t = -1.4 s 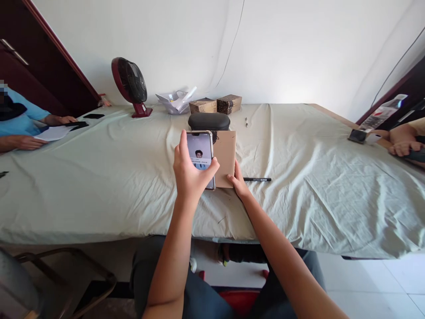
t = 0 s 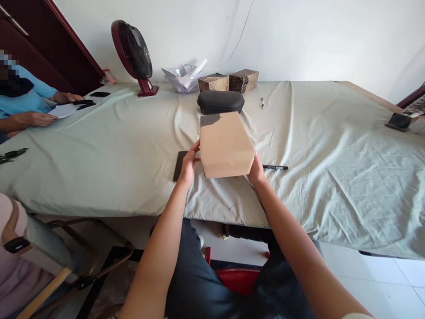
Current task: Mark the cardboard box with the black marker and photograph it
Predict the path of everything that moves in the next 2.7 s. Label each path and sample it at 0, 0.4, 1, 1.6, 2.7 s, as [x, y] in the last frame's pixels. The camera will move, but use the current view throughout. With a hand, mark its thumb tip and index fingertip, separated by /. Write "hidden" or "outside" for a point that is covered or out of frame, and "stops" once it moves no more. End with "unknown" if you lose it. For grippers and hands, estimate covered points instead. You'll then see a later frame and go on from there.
cardboard box with black scribbled corner: [226, 145] [220, 147] [217, 147] [218, 140] [226, 143]
left hand: [190, 150]/[201, 143] [186, 152]/[199, 146] [186, 148]/[188, 144] [179, 141]/[188, 146] [194, 151]/[199, 147]
right hand: [253, 150]/[239, 152] [242, 156]/[240, 146] [250, 153]/[250, 140] [245, 161]/[250, 142] [271, 152]/[259, 131]

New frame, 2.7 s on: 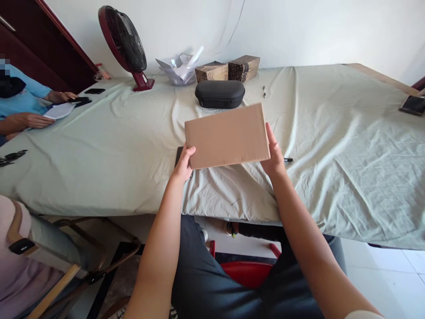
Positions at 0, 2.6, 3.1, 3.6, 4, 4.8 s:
cardboard box with black scribbled corner: [226, 136] [240, 140] [231, 148] [234, 140] [225, 143] [232, 147]
black marker: [288, 159] [288, 159] [288, 159] [288, 159] [268, 158] [277, 180]
left hand: [193, 146]/[199, 142] [222, 173]/[214, 142] [207, 165]/[209, 144] [213, 175]/[201, 133] [215, 163]/[196, 131] [218, 172]/[201, 132]
right hand: [275, 144]/[262, 122] [242, 170]/[238, 160] unknown

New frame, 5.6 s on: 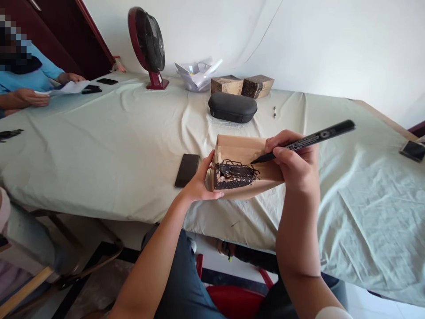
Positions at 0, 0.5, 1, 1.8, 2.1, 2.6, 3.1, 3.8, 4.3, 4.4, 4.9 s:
cardboard box with black scribbled corner: [244, 166] [244, 165] [232, 162] [219, 151] [219, 150] [222, 150] [227, 150] [232, 157] [233, 163] [232, 163] [233, 170]
black marker: [303, 142] [326, 136] [292, 174] [263, 180] [259, 177] [277, 172] [279, 178] [280, 184] stops
left hand: [222, 196]/[213, 151] [222, 194]/[213, 151] [221, 185]/[201, 145] [216, 176]/[197, 144] [216, 174]/[197, 143] [216, 174]/[197, 144] [220, 175]/[200, 143] [222, 182]/[205, 146] [198, 171]/[184, 158] [197, 172]/[182, 158] [199, 166]/[184, 159]
right hand: [269, 148]/[267, 153] [305, 122]/[293, 146] [279, 163]/[280, 162] [264, 183]/[264, 182] [255, 177]/[253, 172] [284, 161]/[274, 167] [294, 158]/[280, 172] [249, 184]/[247, 157] [243, 191]/[242, 162] [244, 192]/[242, 161] [242, 200]/[237, 167]

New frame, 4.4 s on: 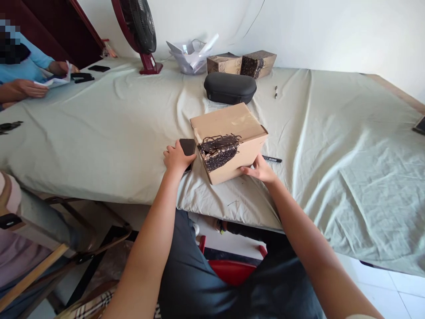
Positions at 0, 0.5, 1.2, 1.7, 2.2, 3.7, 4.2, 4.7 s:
cardboard box with black scribbled corner: [228, 143] [229, 149] [244, 131] [253, 129] [240, 135] [240, 138] [233, 137] [230, 138]
black smartphone: [187, 152] [186, 152] [188, 139] [228, 133] [195, 142] [185, 153] stops
left hand: [195, 155]/[179, 142] [196, 149]/[181, 143] [209, 140]/[182, 107] [241, 160]/[217, 100] [209, 141]/[192, 113] unknown
right hand: [239, 170]/[239, 141] [237, 178]/[234, 147] [241, 164]/[265, 124] [242, 164]/[267, 126] [242, 167]/[263, 126] [266, 155]/[252, 136] [255, 155]/[256, 128] [252, 156]/[256, 128]

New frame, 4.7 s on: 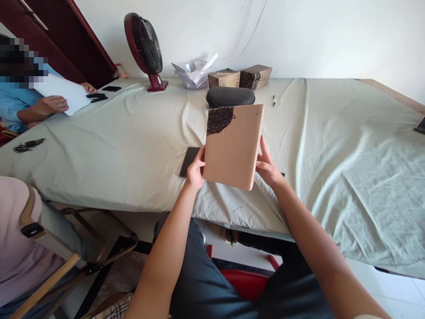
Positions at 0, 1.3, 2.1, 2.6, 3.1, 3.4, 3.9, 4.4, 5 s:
cardboard box with black scribbled corner: [232, 146] [242, 140] [253, 137] [246, 139] [239, 150] [232, 146] [232, 146] [236, 142] [237, 137]
left hand: [205, 161]/[210, 145] [220, 165]/[224, 143] [221, 166]/[227, 145] [217, 162]/[226, 149] [199, 159]/[212, 149] [207, 162]/[213, 151] [195, 145]/[192, 135] [198, 147]/[208, 145] [192, 148]/[207, 147]
right hand: [254, 162]/[257, 136] [259, 170]/[245, 147] [280, 147]/[254, 145] [276, 150]/[248, 144] [258, 160]/[244, 153] [255, 166]/[263, 135] [269, 152]/[269, 135] [250, 170]/[264, 132] [261, 162]/[299, 127]

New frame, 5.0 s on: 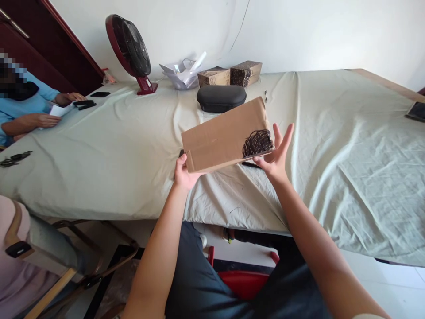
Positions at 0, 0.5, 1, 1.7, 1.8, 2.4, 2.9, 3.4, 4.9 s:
cardboard box with black scribbled corner: [227, 136] [252, 142] [239, 153] [227, 161] [226, 161] [220, 159] [222, 160] [223, 161] [216, 158]
black marker: [252, 165] [252, 165] [252, 165] [252, 165] [252, 165] [257, 166] [267, 164] [281, 161] [295, 105]
left hand: [182, 151]/[198, 149] [208, 167]/[204, 140] [221, 190]/[200, 141] [219, 189]/[205, 163] [217, 189]/[203, 157] [206, 170]/[181, 135] [209, 177]/[185, 137] [208, 180]/[185, 138] [206, 178]/[178, 140]
right hand: [253, 161]/[290, 121] [267, 154]/[253, 140] [248, 176]/[241, 152] [243, 178]/[232, 155] [257, 163]/[236, 149] [248, 166]/[248, 162] [248, 161]/[246, 161] [274, 151]/[267, 152] [268, 92]/[273, 105]

